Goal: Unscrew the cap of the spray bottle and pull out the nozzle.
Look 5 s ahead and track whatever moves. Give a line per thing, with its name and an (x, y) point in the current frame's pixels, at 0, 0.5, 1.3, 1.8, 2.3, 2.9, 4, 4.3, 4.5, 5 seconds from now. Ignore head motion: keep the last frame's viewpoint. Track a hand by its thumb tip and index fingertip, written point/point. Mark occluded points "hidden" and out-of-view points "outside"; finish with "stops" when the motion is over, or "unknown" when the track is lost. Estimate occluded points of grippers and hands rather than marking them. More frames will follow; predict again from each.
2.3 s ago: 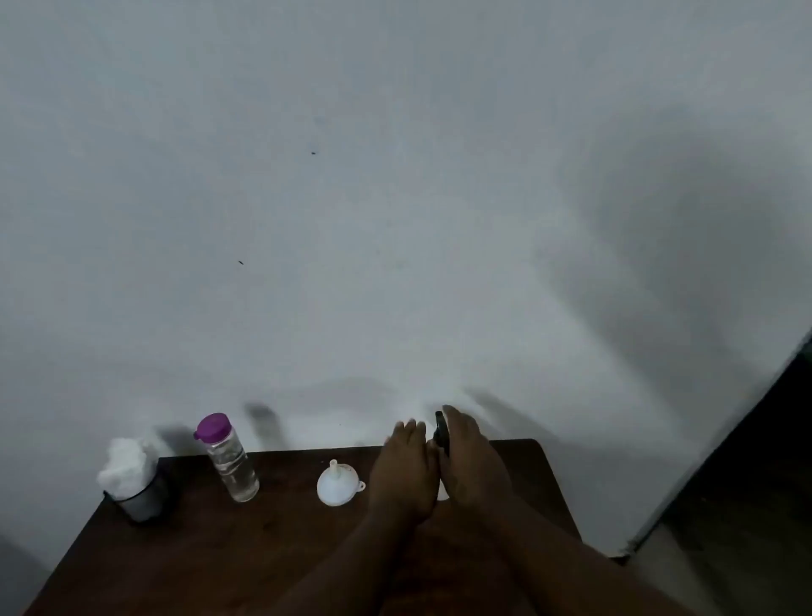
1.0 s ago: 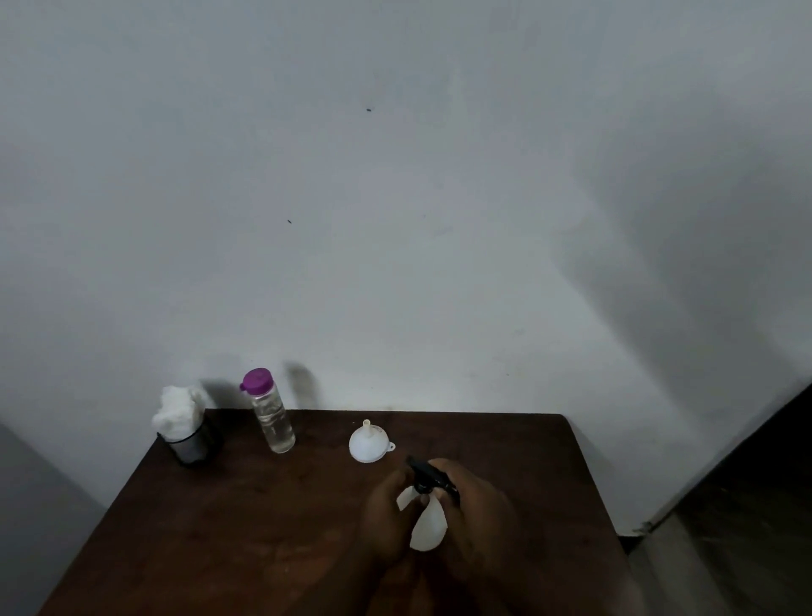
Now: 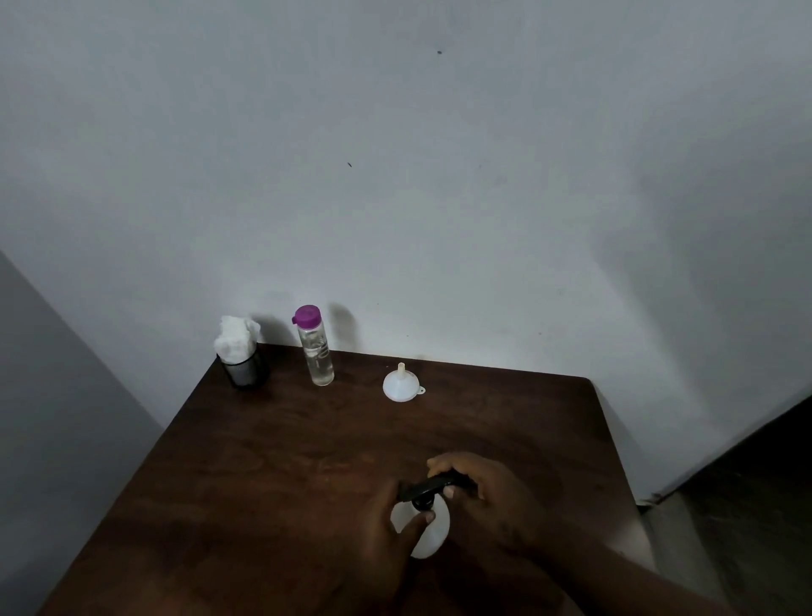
white spray bottle: (422, 525) (422, 532) (419, 538) (420, 543) (420, 544) (421, 543) (426, 535) stops
black spray nozzle with tube: (431, 488) (429, 493) (429, 485) (425, 482) (420, 485) (421, 484) (430, 466) (437, 439) (450, 411) (503, 377)
left hand: (436, 514)/(416, 492) (431, 522)/(416, 497) (418, 516)/(418, 498) (421, 518)/(423, 498) (424, 522)/(422, 497) stops
right hand: (447, 485)/(430, 473) (434, 529)/(443, 519) (416, 512)/(426, 491) (408, 511)/(423, 492) (411, 514)/(419, 489) (414, 521)/(424, 482) (427, 497)/(430, 472) (435, 472)/(437, 450) (444, 446)/(450, 421) (495, 411)/(501, 396)

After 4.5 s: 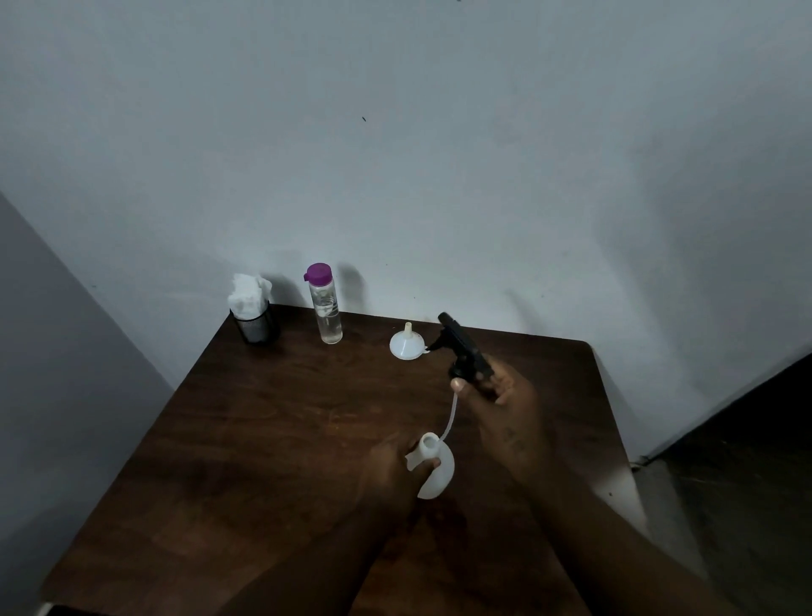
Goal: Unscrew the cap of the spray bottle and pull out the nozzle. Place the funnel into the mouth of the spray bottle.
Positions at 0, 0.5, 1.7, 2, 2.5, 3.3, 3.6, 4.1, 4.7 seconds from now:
black spray nozzle with tube: (462, 349) (520, 318) (563, 444) (544, 445) (519, 438) (550, 566) stops
white funnel: (407, 343) (407, 343) (407, 343) (407, 343) (407, 343) (403, 343) (401, 348) (440, 380) (440, 431)
left hand: (440, 458)/(423, 444) (436, 458)/(422, 442) (436, 460)/(420, 446) (438, 461)/(421, 440) (437, 464)/(421, 441) (436, 461)/(424, 435) (439, 461)/(426, 433) (440, 463)/(424, 433) (413, 429)/(420, 422)
right hand: (455, 383)/(461, 360) (503, 352)/(508, 339) (542, 464)/(538, 466) (523, 461)/(526, 462) (516, 457)/(526, 464) (405, 332)/(410, 318) (410, 329)/(406, 325) (466, 360)/(466, 352) (457, 430)/(449, 428)

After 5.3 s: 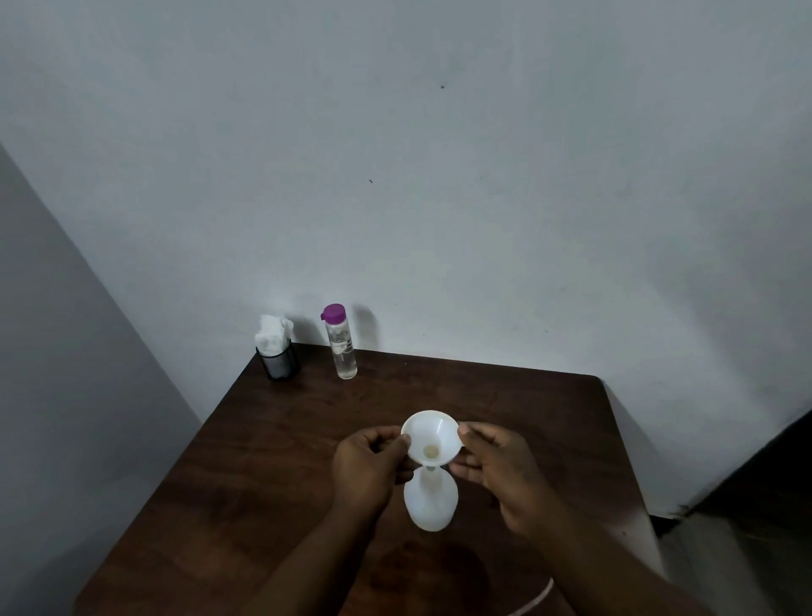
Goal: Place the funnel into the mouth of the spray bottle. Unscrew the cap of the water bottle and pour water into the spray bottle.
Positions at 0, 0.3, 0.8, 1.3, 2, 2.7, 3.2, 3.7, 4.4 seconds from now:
clear water bottle: (341, 349) (341, 349) (341, 349) (341, 349) (341, 349) (348, 353) (398, 363) (458, 382) (492, 387)
purple bottle cap: (334, 314) (334, 314) (334, 314) (334, 314) (334, 314) (338, 314) (386, 310) (450, 312) (500, 317)
left hand: (405, 438)/(404, 435) (405, 437)/(406, 435) (408, 454)/(409, 452) (394, 447)/(394, 451) (335, 341)/(324, 335) (347, 319)/(339, 309) (395, 318)/(391, 302) (483, 323)/(441, 300) (494, 325)/(501, 286)
right hand: (461, 428)/(454, 426) (460, 432)/(454, 429) (458, 450)/(452, 446) (468, 430)/(463, 431) (352, 335)/(363, 328) (349, 340)/(349, 327) (385, 353)/(390, 332) (439, 358)/(453, 339) (477, 369)/(493, 353)

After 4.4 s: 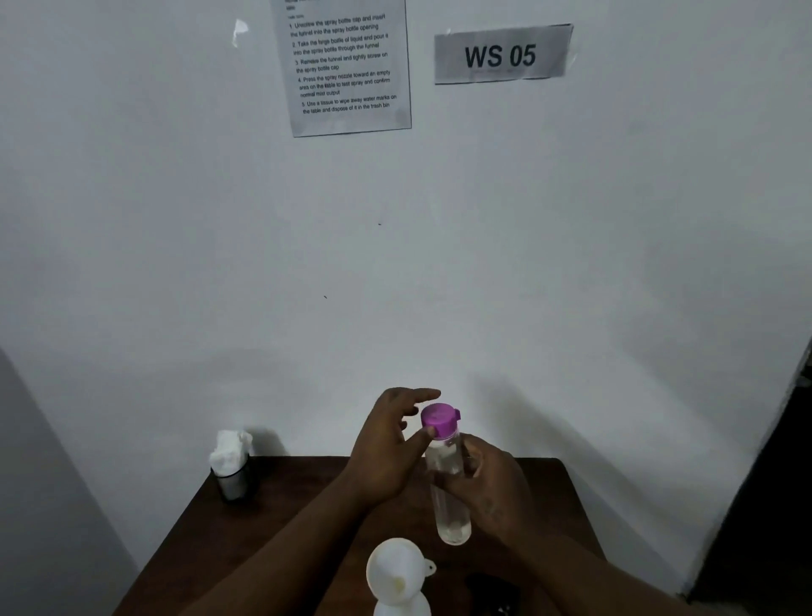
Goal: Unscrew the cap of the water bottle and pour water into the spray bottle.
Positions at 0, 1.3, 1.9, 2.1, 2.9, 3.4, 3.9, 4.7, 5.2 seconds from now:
clear water bottle: (448, 486) (450, 486) (467, 500) (467, 522) (479, 561) stops
purple bottle cap: (440, 419) (445, 417) (397, 452) (379, 486) (357, 558) (352, 553) outside hidden hidden
left hand: (436, 428)/(438, 391) (459, 429)/(467, 389) (399, 426)/(407, 433) (386, 482)/(382, 475) (370, 569)/(360, 549) (364, 566)/(353, 546) outside (373, 566)/(375, 567) (371, 568)/(371, 567)
right hand: (427, 471)/(442, 452) (428, 474)/(444, 451) (447, 521)/(458, 471) (459, 550)/(459, 497) (473, 604)/(459, 544) (474, 597)/(457, 541) (471, 597)/(455, 543) stops

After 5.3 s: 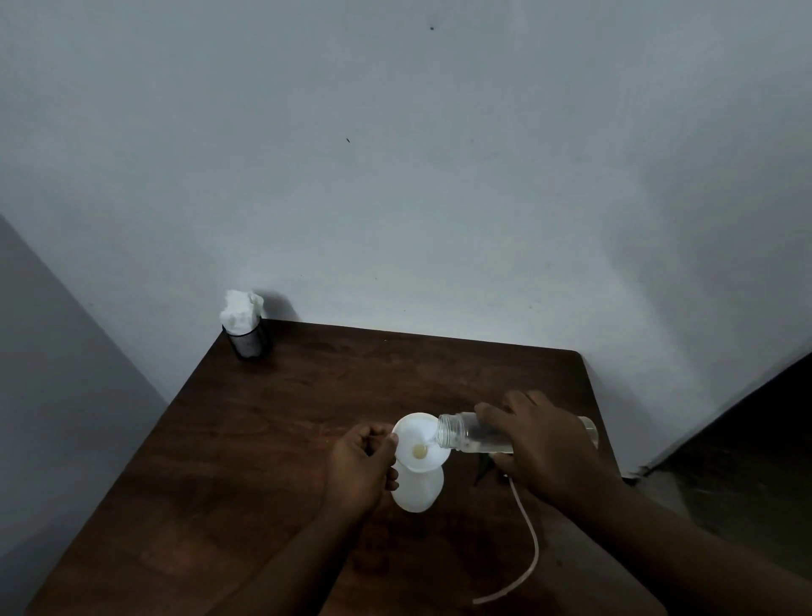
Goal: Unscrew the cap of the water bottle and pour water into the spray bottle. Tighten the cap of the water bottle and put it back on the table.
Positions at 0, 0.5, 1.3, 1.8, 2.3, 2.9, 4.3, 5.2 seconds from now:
clear water bottle: (502, 433) (504, 430) (503, 427) (485, 429) (496, 436) (493, 401) (493, 350) (497, 353)
purple bottle cap: hidden hidden hidden (350, 533) (375, 459) (419, 327) (492, 263) (504, 265)
left hand: (393, 436)/(393, 435) (391, 435)/(390, 438) (390, 435)/(390, 439) (373, 425)/(374, 448) (350, 538)/(350, 504) (423, 337)/(409, 317) (509, 274)/(469, 263) (498, 262)/(477, 242)
right hand: (494, 466)/(484, 419) (499, 461)/(487, 415) (500, 459)/(487, 414) (472, 454)/(474, 404) (476, 444)/(484, 412) (466, 407)/(485, 366) (464, 333)/(483, 299) (464, 336)/(484, 298)

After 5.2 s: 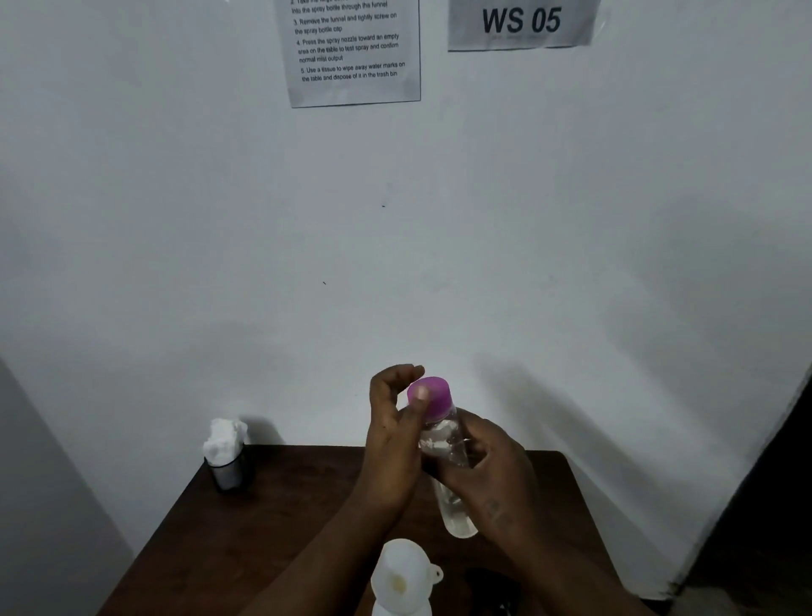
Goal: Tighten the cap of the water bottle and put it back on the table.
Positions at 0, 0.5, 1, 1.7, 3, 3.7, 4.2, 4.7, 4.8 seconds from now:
clear water bottle: (450, 469) (448, 470) (446, 469) (444, 472) (332, 422) (304, 442) stops
purple bottle cap: (430, 398) (428, 396) (424, 396) (425, 397) (327, 373) (301, 408) stops
left hand: (434, 390)/(422, 371) (439, 390)/(416, 378) (439, 393)/(416, 379) (429, 404)/(430, 379) (322, 401)/(318, 377) (298, 431)/(294, 413) (293, 446)/(284, 427) (348, 555)/(363, 528) (357, 578)/(371, 542)
right hand: (417, 456)/(436, 416) (420, 456)/(434, 417) (419, 457)/(433, 410) (413, 457)/(429, 417) (319, 421)/(332, 389) (293, 438)/(305, 415) (310, 455)/(325, 423) (401, 495)/(394, 496) (423, 517)/(414, 513)

